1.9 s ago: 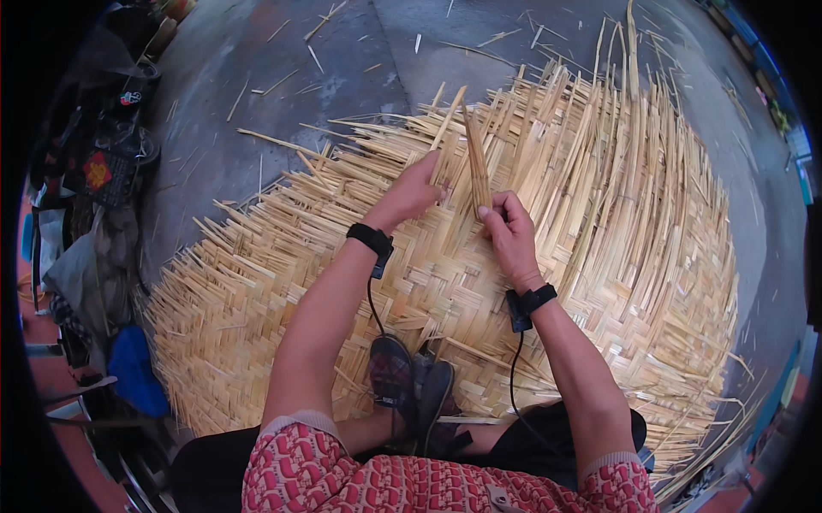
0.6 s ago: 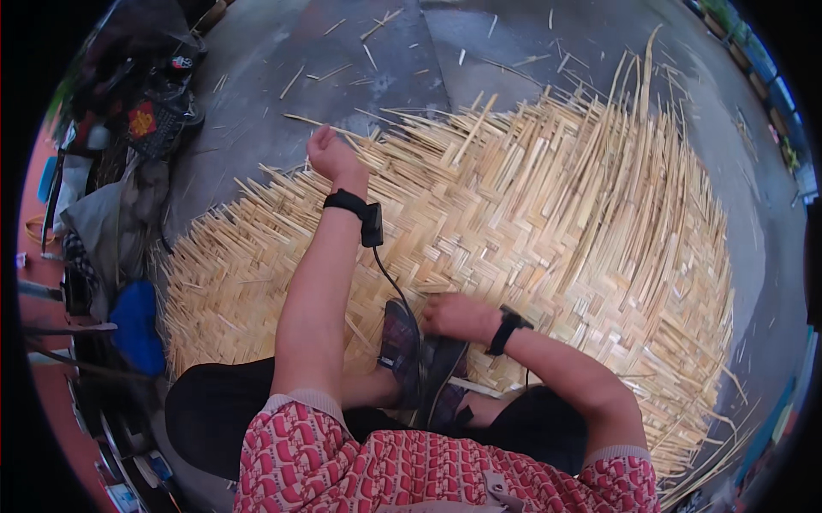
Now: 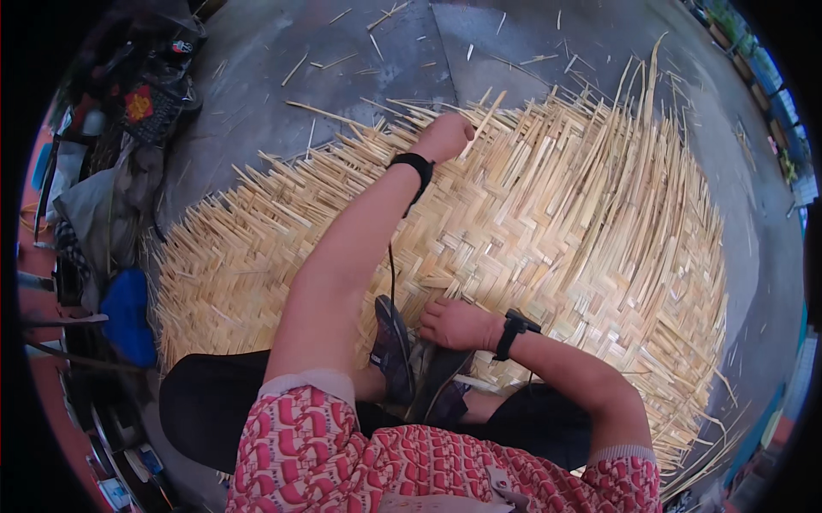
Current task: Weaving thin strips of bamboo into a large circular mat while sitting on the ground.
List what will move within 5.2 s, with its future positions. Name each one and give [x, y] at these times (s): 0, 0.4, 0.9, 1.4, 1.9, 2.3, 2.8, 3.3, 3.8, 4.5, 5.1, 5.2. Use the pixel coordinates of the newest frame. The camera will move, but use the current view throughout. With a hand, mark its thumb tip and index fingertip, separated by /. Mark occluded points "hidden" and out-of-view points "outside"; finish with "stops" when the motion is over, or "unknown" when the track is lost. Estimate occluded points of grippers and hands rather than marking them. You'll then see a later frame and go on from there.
short bamboo strip: [482, 126] [472, 109] hidden hidden hidden hidden hidden hidden hidden hidden hidden hidden
left hand: [465, 142]/[470, 139] [466, 158]/[468, 154] [471, 119]/[476, 116] [588, 318]/[607, 319] [627, 261]/[627, 250] [643, 284]/[641, 268] [643, 281]/[637, 267] [652, 210]/[647, 199] [589, 241]/[587, 236] [605, 245]/[606, 235] [584, 207]/[576, 192] [570, 216]/[565, 204]
right hand: [435, 333]/[432, 328] [468, 357]/[460, 349] [590, 439]/[584, 428] [666, 330]/[671, 324] [661, 326]/[665, 321] [663, 331]/[668, 331] [655, 293]/[658, 287] [645, 295]/[652, 293] [617, 312]/[619, 305] [581, 272]/[585, 274] [619, 298]/[621, 300] [629, 369]/[634, 361]

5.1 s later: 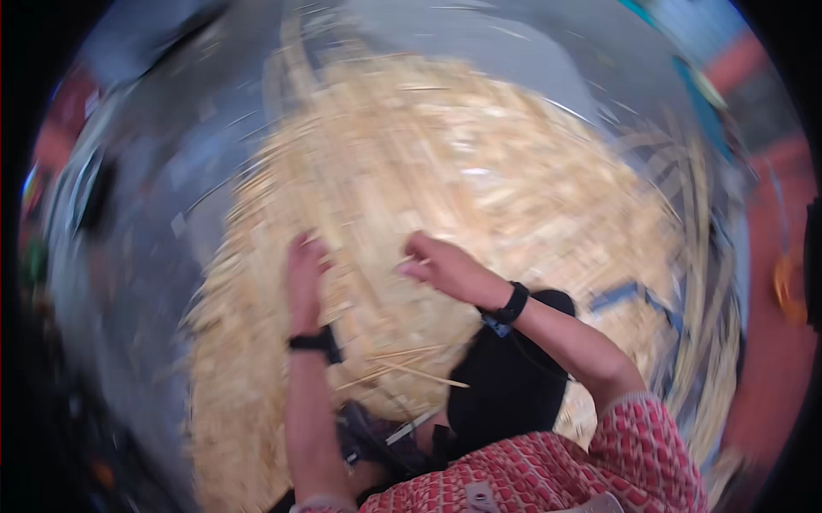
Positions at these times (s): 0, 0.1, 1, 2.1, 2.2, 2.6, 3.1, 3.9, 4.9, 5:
long bamboo strip: hidden hidden [539, 397] [430, 307] [434, 292] [455, 274] [469, 271] [512, 167] [414, 175] [406, 177]
left hand: [317, 242]/[309, 233] [320, 259]/[314, 250] [587, 392]/[622, 406] [443, 314]/[441, 303] [455, 315]/[453, 303] [460, 279]/[464, 276] [505, 276]/[514, 267] [358, 196]/[359, 225] [377, 162]/[393, 153] [374, 172]/[383, 158]
right hand: [406, 272]/[416, 262] [475, 313]/[476, 296] [596, 451]/[596, 439] [483, 380]/[483, 377] [488, 382]/[490, 378] [533, 382]/[528, 373] [566, 305]/[558, 286] [505, 175]/[495, 179] [436, 181]/[426, 184] [438, 185]/[428, 187]

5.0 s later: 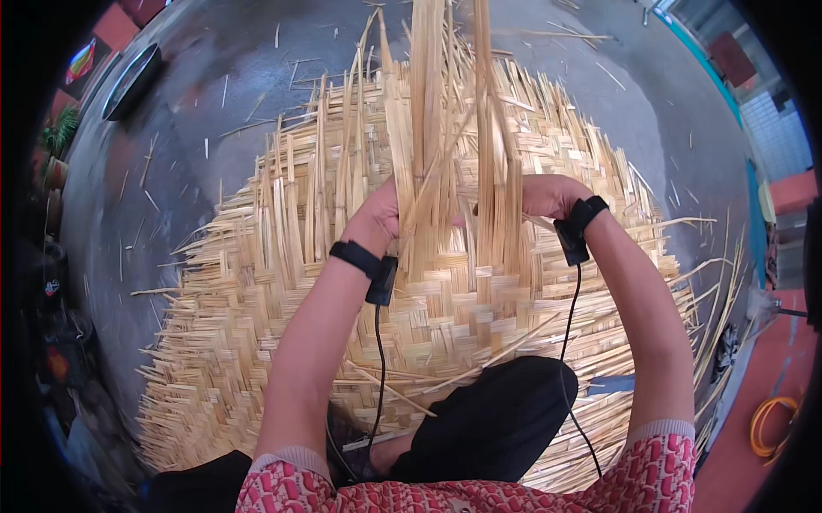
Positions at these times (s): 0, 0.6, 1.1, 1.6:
long bamboo strip: [465, 195] [350, 226] [359, 219] [351, 187]
left hand: [434, 179]/[448, 166] [246, 236]/[252, 239] [333, 206]/[336, 211] [321, 179]/[314, 179]
right hand: [496, 216]/[483, 212] [506, 207]/[502, 208] [508, 205]/[509, 208] [509, 205]/[501, 196]

